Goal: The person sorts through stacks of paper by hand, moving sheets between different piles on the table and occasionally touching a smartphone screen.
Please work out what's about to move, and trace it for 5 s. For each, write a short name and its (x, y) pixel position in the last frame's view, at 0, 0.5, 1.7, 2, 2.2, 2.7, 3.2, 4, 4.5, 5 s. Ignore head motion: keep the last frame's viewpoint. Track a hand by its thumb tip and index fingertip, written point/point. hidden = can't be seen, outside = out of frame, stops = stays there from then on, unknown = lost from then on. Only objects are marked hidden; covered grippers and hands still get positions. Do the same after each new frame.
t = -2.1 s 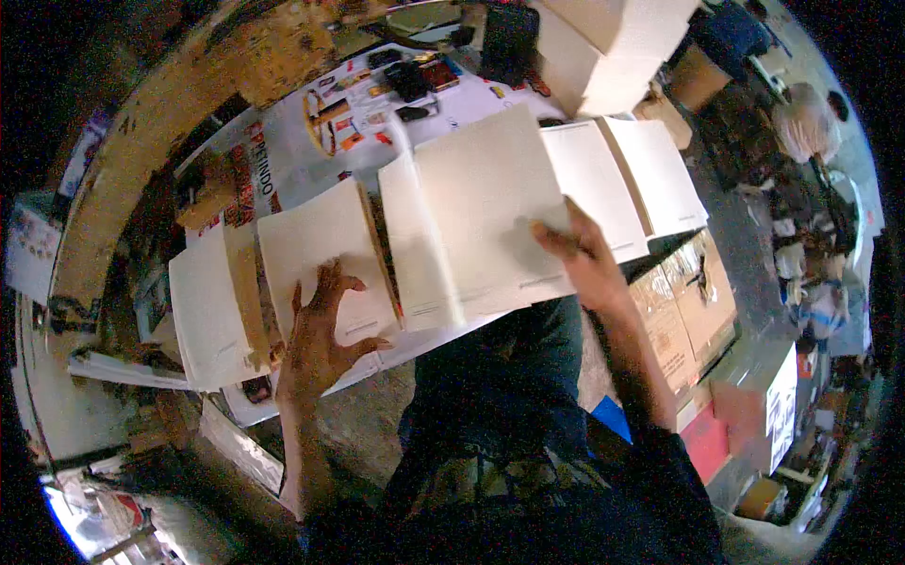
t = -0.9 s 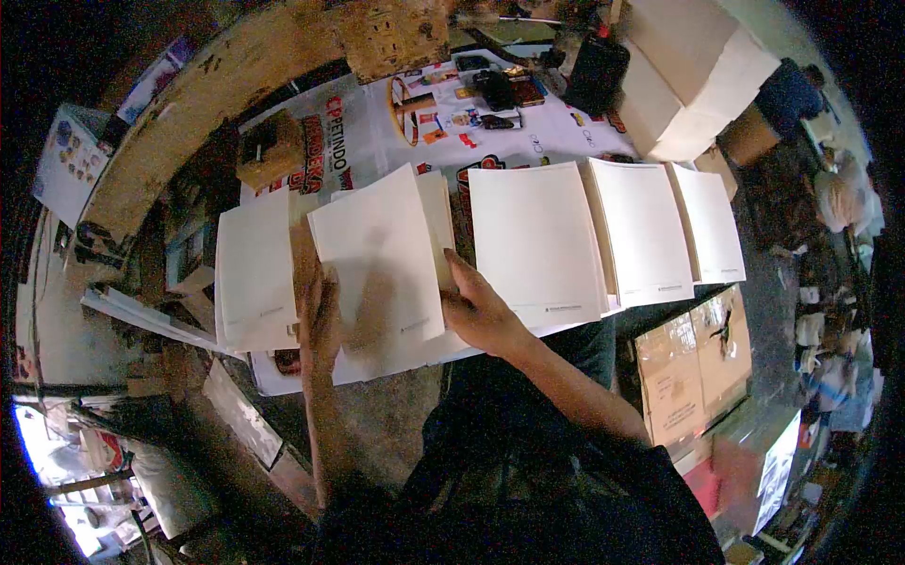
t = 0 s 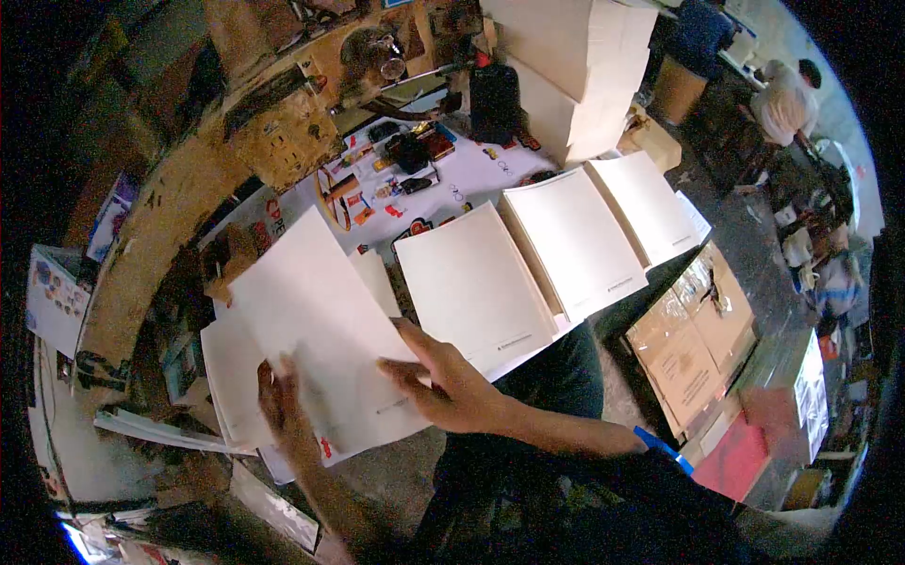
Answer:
bundle of white paper sheets: (322, 332) (241, 371) (242, 377) (242, 377) (242, 377) (242, 377) (242, 377) hidden hidden hidden
bundle of white paper sheets: (643, 206) (643, 206) (679, 213) (607, 219) (582, 244) (518, 240) (472, 292) (324, 344) (583, 274) (783, 235)
left hand: (289, 385)/(277, 366) (218, 379)/(204, 375) (582, 277)/(565, 261) (539, 341)/(520, 290) (510, 337)/(497, 323) (416, 391)/(394, 349) (348, 367)/(340, 368) (296, 376)/(255, 346) (559, 278)/(521, 242) (710, 253)/(684, 200)
right hand: (389, 366)/(390, 315) (523, 324)/(518, 301) (720, 234)/(717, 224) (659, 235)/(663, 221) (645, 222)/(637, 236) (574, 255)/(582, 222) (521, 283)/(526, 261) (383, 365)/(372, 317) (616, 305)/(608, 297) (793, 262)/(793, 251)

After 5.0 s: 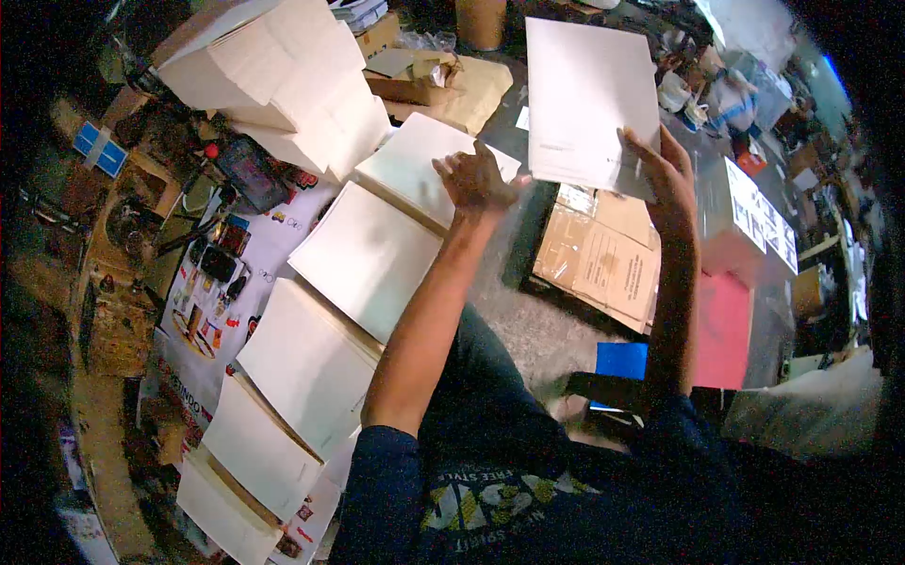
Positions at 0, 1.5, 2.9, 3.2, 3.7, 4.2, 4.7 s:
bundle of white paper sheets: (591, 107) (375, 252) (212, 498) (227, 501) (221, 513) stops
bundle of white paper sheets: hidden hidden (433, 173) (433, 173) (433, 173) (478, 163) (474, 161)
left hand: (529, 175)/(471, 139) (270, 466)/(264, 458) (208, 535)/(200, 530) (220, 529)/(214, 530) (235, 382)/(222, 374) (454, 281)/(418, 272) (392, 274)/(382, 290)
right hand: (630, 129)/(627, 114) (390, 254)/(400, 215) (273, 512)/(245, 484) (343, 359)/(324, 353) (516, 165)/(524, 151) (533, 150)/(538, 136) (511, 146)/(515, 139)

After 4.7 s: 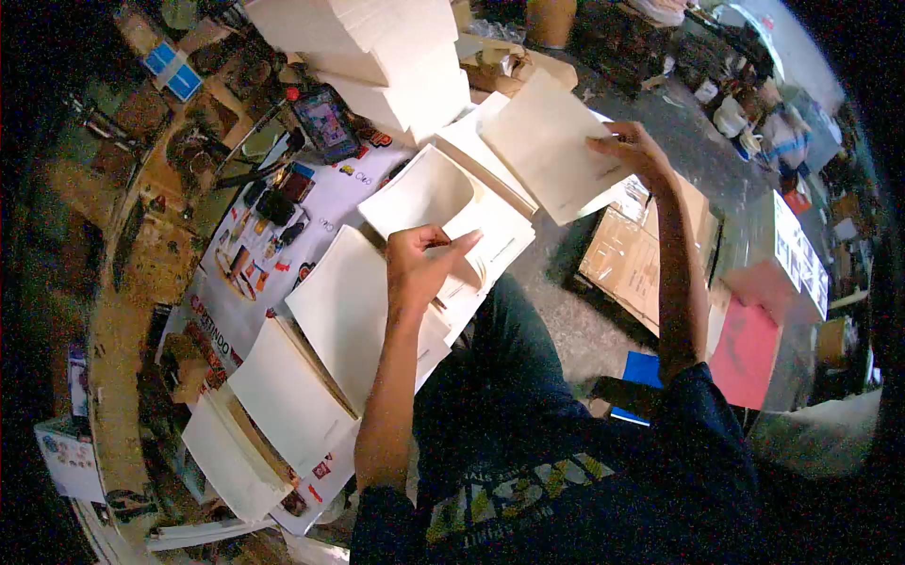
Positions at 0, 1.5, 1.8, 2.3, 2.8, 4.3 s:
bundle of white paper sheets: (554, 145) (381, 291) (361, 326) (297, 345) (255, 411) (609, 120)
left hand: (471, 234)/(455, 249) (333, 421)/(300, 405) (320, 439)/(305, 425) (239, 477)/(242, 460) (230, 464)/(219, 451) (514, 239)/(494, 227)
right hand: (592, 136)/(594, 132) (411, 287)/(423, 247) (384, 324)/(395, 289) (319, 358)/(317, 305) (283, 411)/(248, 377) (652, 161)/(653, 134)

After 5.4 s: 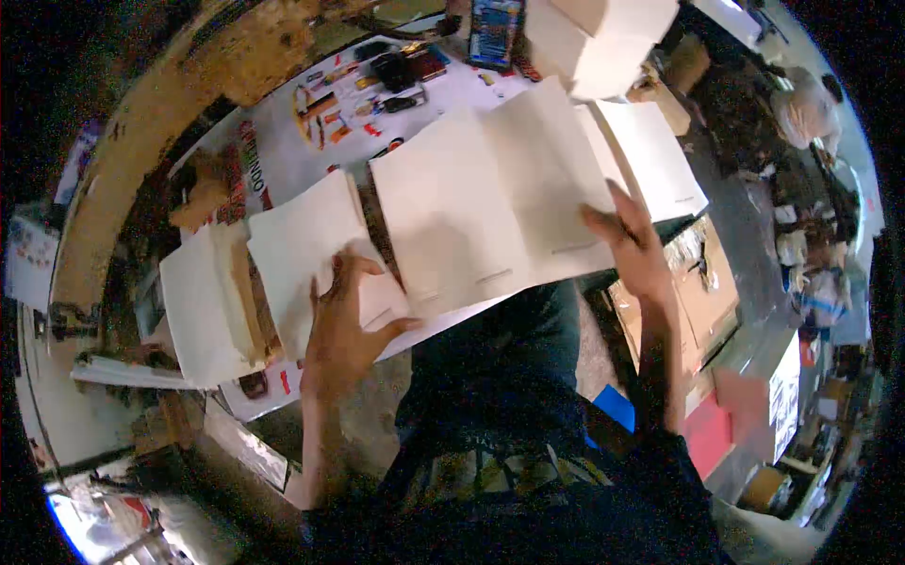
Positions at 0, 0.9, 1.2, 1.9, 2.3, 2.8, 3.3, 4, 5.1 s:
bundle of white paper sheets: (537, 184) (330, 265) (273, 313) (211, 303) (199, 309) stops
left hand: (410, 312)/(379, 276) (270, 317)/(271, 300) (223, 329)/(206, 316) (184, 264)/(163, 259) (473, 102)/(477, 93) (505, 109)/(509, 103) (461, 93)/(470, 88) (445, 92)/(451, 88) (449, 85)/(445, 80)
right hand: (595, 213)/(608, 179) (364, 295)/(367, 248) (322, 378)/(299, 316) (478, 348)/(475, 328) (557, 317)/(577, 292) stops

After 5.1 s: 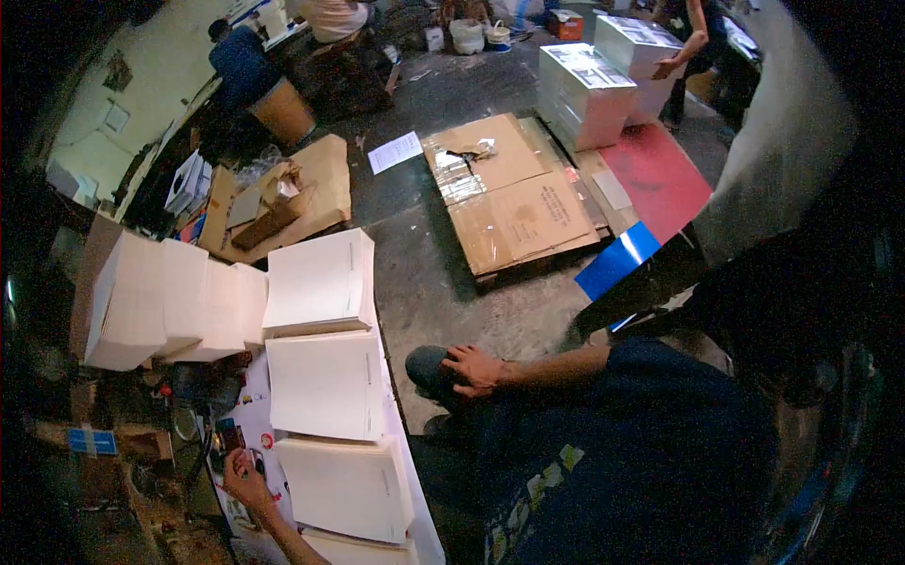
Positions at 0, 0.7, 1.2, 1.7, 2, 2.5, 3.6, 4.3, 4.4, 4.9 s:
bundle of white paper sheets: (318, 280) (318, 280) (318, 280) (318, 280) (318, 280) (318, 280) (318, 280) (318, 280) (314, 282) (292, 273)
left hand: (243, 449)/(240, 448) (252, 472)/(253, 474) (329, 485)/(321, 472) (356, 464)/(349, 433) (317, 472)/(322, 455) (211, 381)/(187, 408) (230, 383)/(191, 413) (381, 373)/(343, 368) (373, 376)/(344, 373) (321, 449)/(318, 450)
right hand: (456, 386)/(442, 359) (452, 375)/(445, 356) (412, 330)/(412, 329) (349, 478)/(304, 460) (377, 402)/(368, 397) (351, 282)/(344, 271) (399, 265)/(402, 261) (324, 238)/(326, 217) (340, 235)/(341, 218) (318, 227)/(313, 213)

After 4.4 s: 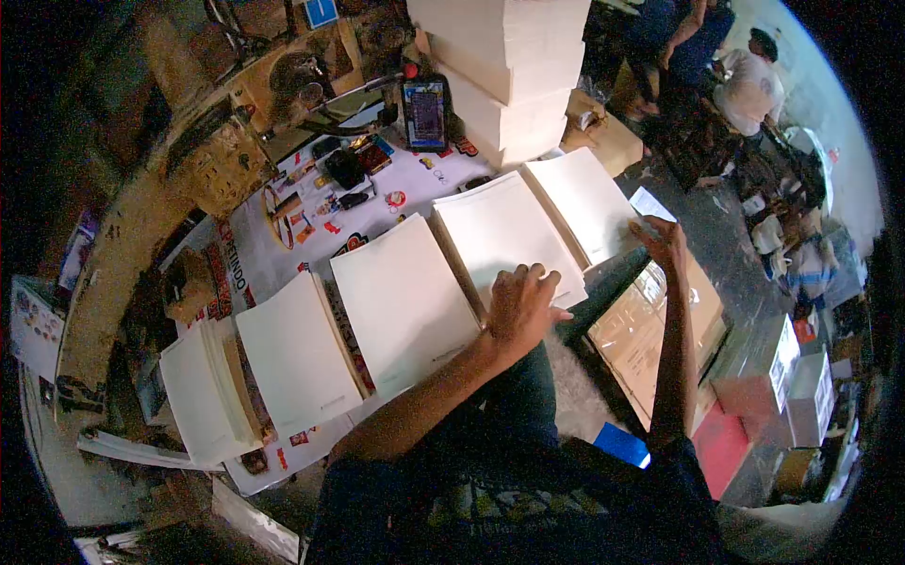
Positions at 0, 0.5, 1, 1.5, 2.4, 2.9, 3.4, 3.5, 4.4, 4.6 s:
bundle of white paper sheets: (584, 205) (617, 195) (519, 249) (502, 233) (310, 333) (303, 368) (657, 225) (686, 230) (516, 260) (515, 257)
left hand: (562, 305)/(553, 277) (506, 291)/(497, 286) (450, 351)/(430, 321) (347, 409)/(327, 376) (245, 386)/(249, 381) (288, 396)/(249, 355) (562, 279)/(547, 261) (583, 294)/(569, 273) (452, 352)/(439, 338) (421, 351)/(412, 352)
right hand: (637, 220)/(647, 214) (669, 214)/(668, 200) (601, 249)/(588, 246) (545, 239)/(550, 209) (335, 352)/(346, 304) (396, 339)/(379, 325) (696, 269)/(694, 253) (721, 265)/(720, 248) (568, 244)/(570, 231) (545, 266)/(559, 235)

